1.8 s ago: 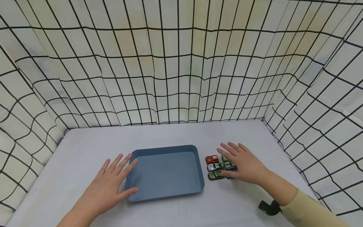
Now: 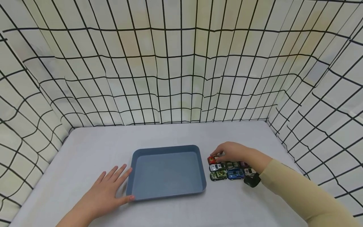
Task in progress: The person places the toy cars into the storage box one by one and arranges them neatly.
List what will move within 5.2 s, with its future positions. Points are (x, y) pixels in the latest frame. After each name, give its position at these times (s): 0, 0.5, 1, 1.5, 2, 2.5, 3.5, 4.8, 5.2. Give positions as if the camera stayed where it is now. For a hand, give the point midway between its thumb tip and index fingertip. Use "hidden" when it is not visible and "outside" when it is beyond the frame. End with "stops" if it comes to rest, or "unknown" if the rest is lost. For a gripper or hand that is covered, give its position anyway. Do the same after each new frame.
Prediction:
red toy car with white markings: (214, 160) (213, 160) (214, 159) (214, 157) (212, 152) (201, 153) (158, 172) (146, 184) (145, 185)
right hand: (206, 158) (206, 158) (205, 158) (206, 155) (204, 150) (191, 152) (149, 170) (137, 183) (137, 181)

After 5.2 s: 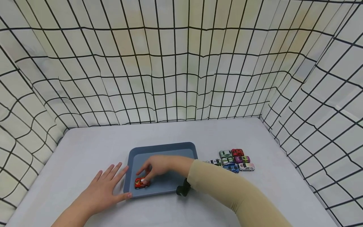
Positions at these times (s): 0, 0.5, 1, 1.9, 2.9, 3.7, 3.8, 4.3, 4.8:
white and dark green toy police car: (214, 163) (214, 163) (214, 163) (214, 163) (211, 161) (208, 159) (208, 158) (208, 151) (206, 147)
right hand: (133, 179) (141, 170) (162, 160) (203, 154) (205, 161) (203, 159) (202, 158) (202, 152) (200, 148)

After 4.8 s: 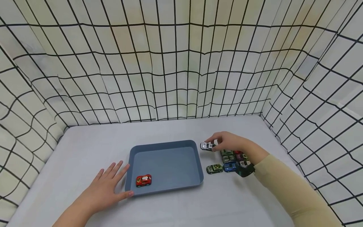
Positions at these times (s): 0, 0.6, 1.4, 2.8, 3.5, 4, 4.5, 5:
white and dark green toy police car: (208, 146) (194, 145) (169, 155) (142, 168) stops
right hand: (201, 146) (187, 146) (163, 154) (136, 167) (137, 167) (136, 167) (139, 163) (153, 154)

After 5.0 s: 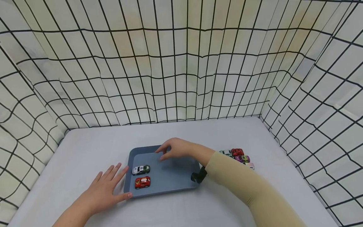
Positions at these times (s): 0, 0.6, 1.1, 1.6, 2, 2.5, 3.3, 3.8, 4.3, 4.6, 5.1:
green camouflage toy car: hidden (214, 171) (214, 171) (214, 171) (214, 171) (213, 170) (211, 158) (201, 152) (185, 150) (173, 150) (159, 156)
right hand: (152, 156) (184, 151) (203, 155) (203, 161) (205, 168) (206, 170) (202, 159) (193, 153) (178, 150) (166, 151) (152, 156)

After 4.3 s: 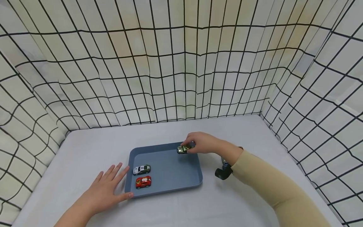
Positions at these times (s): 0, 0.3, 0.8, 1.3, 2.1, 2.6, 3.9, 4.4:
green camouflage toy car: (185, 149) (173, 150) (159, 156) (149, 159) (143, 159) stops
right hand: (177, 150) (166, 150) (152, 156) (143, 158) (137, 159) (135, 159) (164, 148) (199, 146)

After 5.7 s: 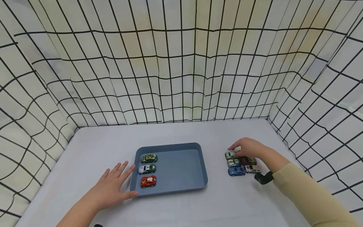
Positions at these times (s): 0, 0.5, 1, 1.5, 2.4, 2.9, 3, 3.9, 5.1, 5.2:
pale mint green toy car: (231, 154) (231, 155) (229, 154) (228, 150) (205, 150) (185, 159) (181, 161) (170, 177) stops
right hand: (223, 153) (223, 154) (220, 154) (219, 150) (196, 149) (177, 158) (172, 160) (161, 175) (161, 173) (162, 172)

